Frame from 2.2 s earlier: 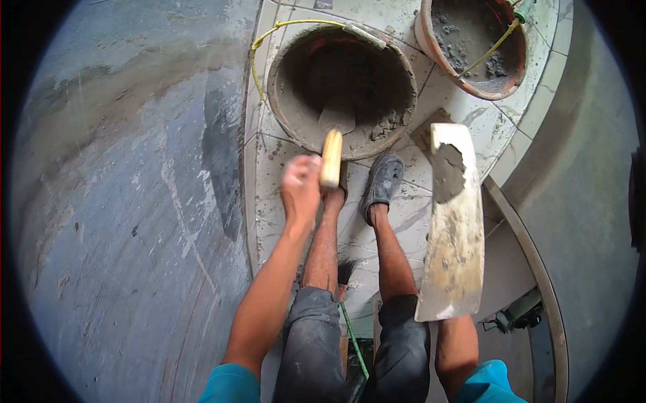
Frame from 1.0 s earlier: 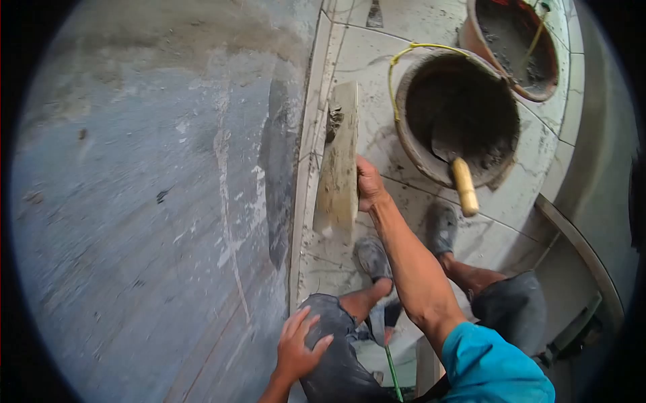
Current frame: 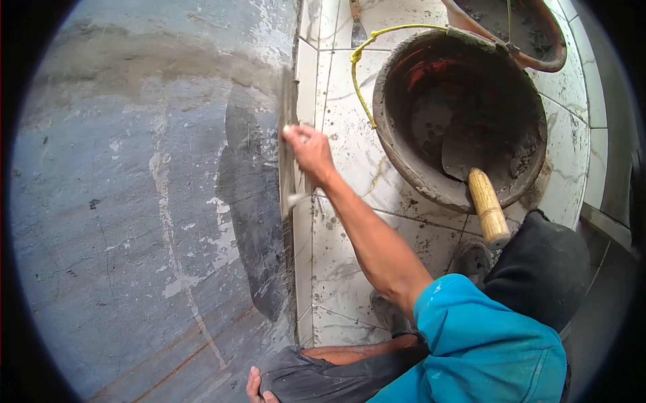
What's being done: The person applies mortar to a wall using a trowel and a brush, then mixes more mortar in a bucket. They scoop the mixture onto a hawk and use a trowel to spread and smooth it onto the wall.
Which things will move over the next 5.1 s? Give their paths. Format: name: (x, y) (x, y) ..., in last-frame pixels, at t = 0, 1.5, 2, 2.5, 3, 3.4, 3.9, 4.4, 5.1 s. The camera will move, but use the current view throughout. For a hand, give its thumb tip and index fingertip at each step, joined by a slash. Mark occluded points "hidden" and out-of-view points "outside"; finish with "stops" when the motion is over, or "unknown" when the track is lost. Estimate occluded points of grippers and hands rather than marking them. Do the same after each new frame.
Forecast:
rectangular plastering trowel: (290, 149) (297, 202) (298, 212) (300, 207) (289, 196) (306, 179) (302, 144) (302, 150) (287, 167)
left hand: (268, 393)/(257, 375) (274, 399)/(260, 381) (276, 402)/(261, 384) outside/(263, 387) outside/(261, 387) outside/(263, 388) outside/(263, 396) outside/(262, 388) outside
right hand: (286, 131)/(290, 133) (302, 194)/(292, 202) (303, 205)/(301, 220) (304, 193)/(298, 207) (291, 175)/(294, 193) (308, 160)/(300, 173) (298, 124)/(297, 135) (306, 135)/(302, 144) (289, 168)/(290, 163)

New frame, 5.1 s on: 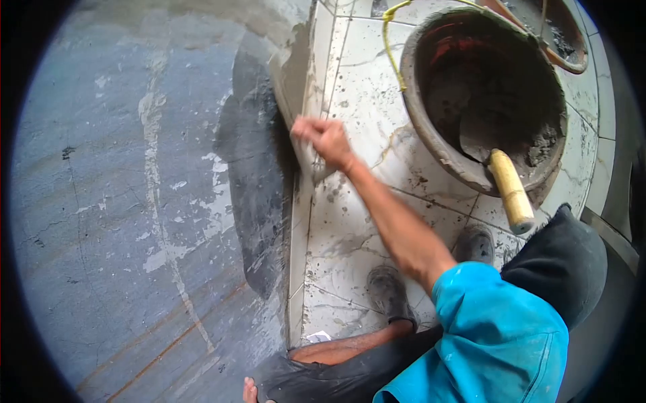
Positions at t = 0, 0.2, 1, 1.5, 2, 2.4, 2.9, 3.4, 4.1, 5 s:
rectangular plastering trowel: (294, 129) (289, 195) (307, 113) (316, 149) (314, 86) (292, 206) hidden (581, 147) (569, 116) (563, 129)
wooden-handled mason's trowel: (500, 164) (500, 164) (500, 164) (500, 164) (500, 164) (500, 164) (500, 164) (461, 115) (456, 96) (469, 171)
left hand: outside/(255, 394) (271, 390)/(251, 367) (271, 402)/(254, 386) (273, 398)/(256, 376) outside/(256, 385) (270, 389)/(255, 368) (468, 288)/(516, 259) (472, 143)/(468, 114) (485, 122)/(478, 113) (476, 223)/(472, 204)
right hand: (296, 129)/(297, 126) (294, 198)/(290, 193) (302, 105)/(302, 108) (321, 135)/(311, 144) (314, 70)/(311, 83) (296, 212)/(292, 197) unknown

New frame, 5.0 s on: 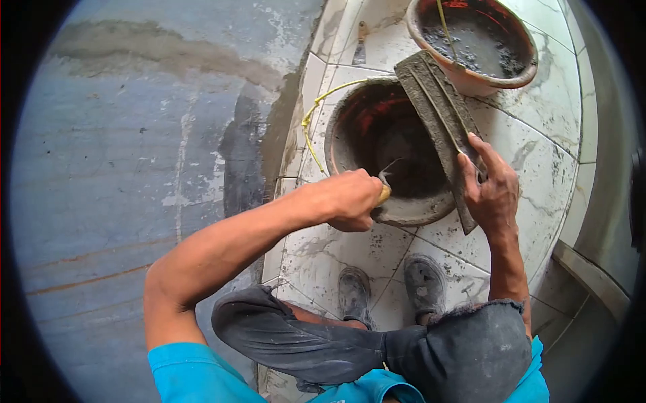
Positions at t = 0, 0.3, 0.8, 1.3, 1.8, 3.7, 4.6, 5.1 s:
rectangular plastering trowel: (446, 136) (443, 137) (442, 137) (439, 139) (443, 140) (443, 141) (277, 227) (275, 219)
wooden-handled mason's trowel: (384, 183) (385, 195) (372, 203) (402, 206) (392, 178) (382, 214) (381, 193) (381, 193)
left hand: (357, 212)/(358, 199) (361, 221)/(365, 206) (340, 233)/(350, 206) (384, 242)/(385, 208) (384, 203)/(376, 196) (352, 273)/(338, 247) (247, 339)/(251, 327) (253, 351)/(254, 340)
right hand: (466, 157)/(472, 135) (464, 158)/(471, 136) (466, 157)/(472, 136) (463, 163)/(470, 140) (465, 160)/(471, 140) (452, 152)/(434, 144) (281, 217)/(279, 223) (276, 213)/(277, 211)

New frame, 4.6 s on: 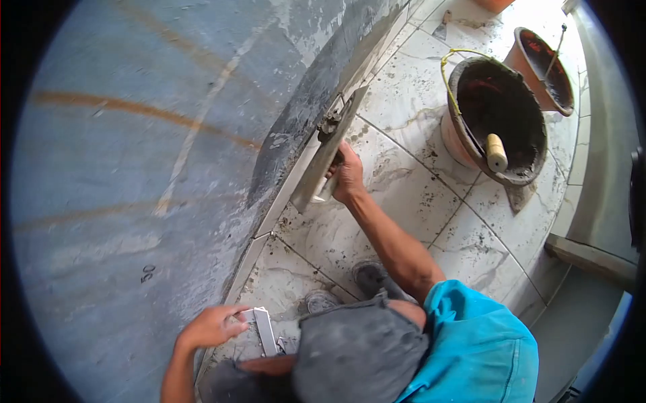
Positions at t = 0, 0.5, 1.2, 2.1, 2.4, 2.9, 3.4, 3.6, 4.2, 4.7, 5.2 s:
rectangular plastering trowel: (328, 151) (327, 141) (319, 145) (290, 185) (279, 194) (287, 208) (288, 197) (280, 196) (278, 213) (281, 196) (302, 167)
left hand: (244, 329)/(245, 308) (243, 347)/(237, 328) (239, 330)/(231, 316) (246, 335)/(240, 318) (252, 335)/(246, 316) (246, 341)/(240, 322) (239, 334)/(234, 315) (248, 333)/(242, 315) (242, 339)/(237, 319) (237, 336)/(231, 318) (236, 341)/(233, 324)
right hand: (342, 139)/(332, 147) (338, 131)/(326, 133) (324, 139)/(314, 146) (294, 185)/(288, 180) (279, 203)/(281, 192) (290, 202)/(286, 198) (294, 189)/(289, 187) (279, 198)/(278, 191) (284, 210)/(280, 209) (282, 202)/(283, 196) (305, 165)/(300, 168)

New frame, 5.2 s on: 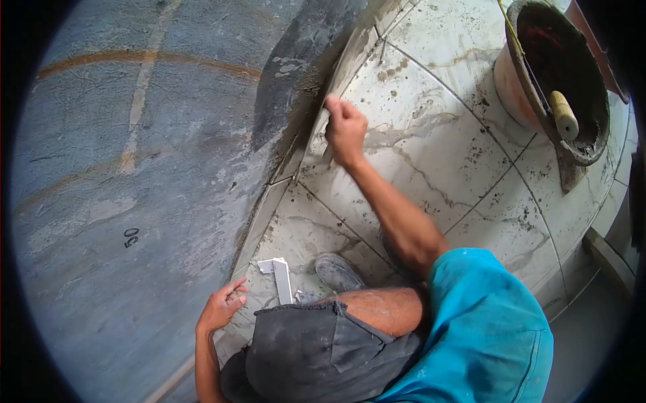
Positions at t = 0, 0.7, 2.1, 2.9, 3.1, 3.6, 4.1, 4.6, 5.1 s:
rectangular plastering trowel: (325, 103) (292, 141) (309, 108) (360, 48) (296, 134) (356, 69) (375, 35) (393, 13) (272, 141)
left hand: (244, 299)/(243, 280) (251, 284)/(251, 264) (256, 286)/(255, 269) (237, 288)/(235, 274) (251, 278)/(249, 260) (248, 282)/(247, 269) (247, 276)/(245, 261) (239, 284)/(238, 269) (254, 277)/(255, 253)
right hand: (329, 100)/(324, 104) (300, 147)/(302, 134) (308, 121)/(310, 113) (363, 44)/(356, 52) (307, 137)/(304, 129) (368, 55)/(350, 69) (384, 27)/(378, 32) outside/(389, 11) (281, 157)/(285, 140)

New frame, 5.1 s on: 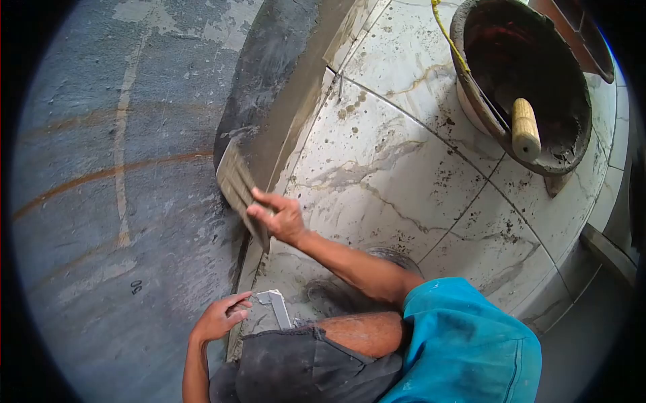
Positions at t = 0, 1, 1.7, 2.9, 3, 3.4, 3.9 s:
rectangular plastering trowel: (242, 196) (270, 175) (236, 207) (383, 17) (380, 19) (366, 28) (350, 52)
left hand: (241, 312)/(242, 291) (239, 334)/(241, 320) (244, 332)/(245, 317) (243, 319)/(246, 307) stops
right hand: (250, 211)/(254, 193) (265, 187)/(272, 173) (248, 224)/(249, 206) (392, 18)/(381, 11) (388, 20)/(376, 13) (380, 22)/(362, 14) (363, 49)/(345, 41)

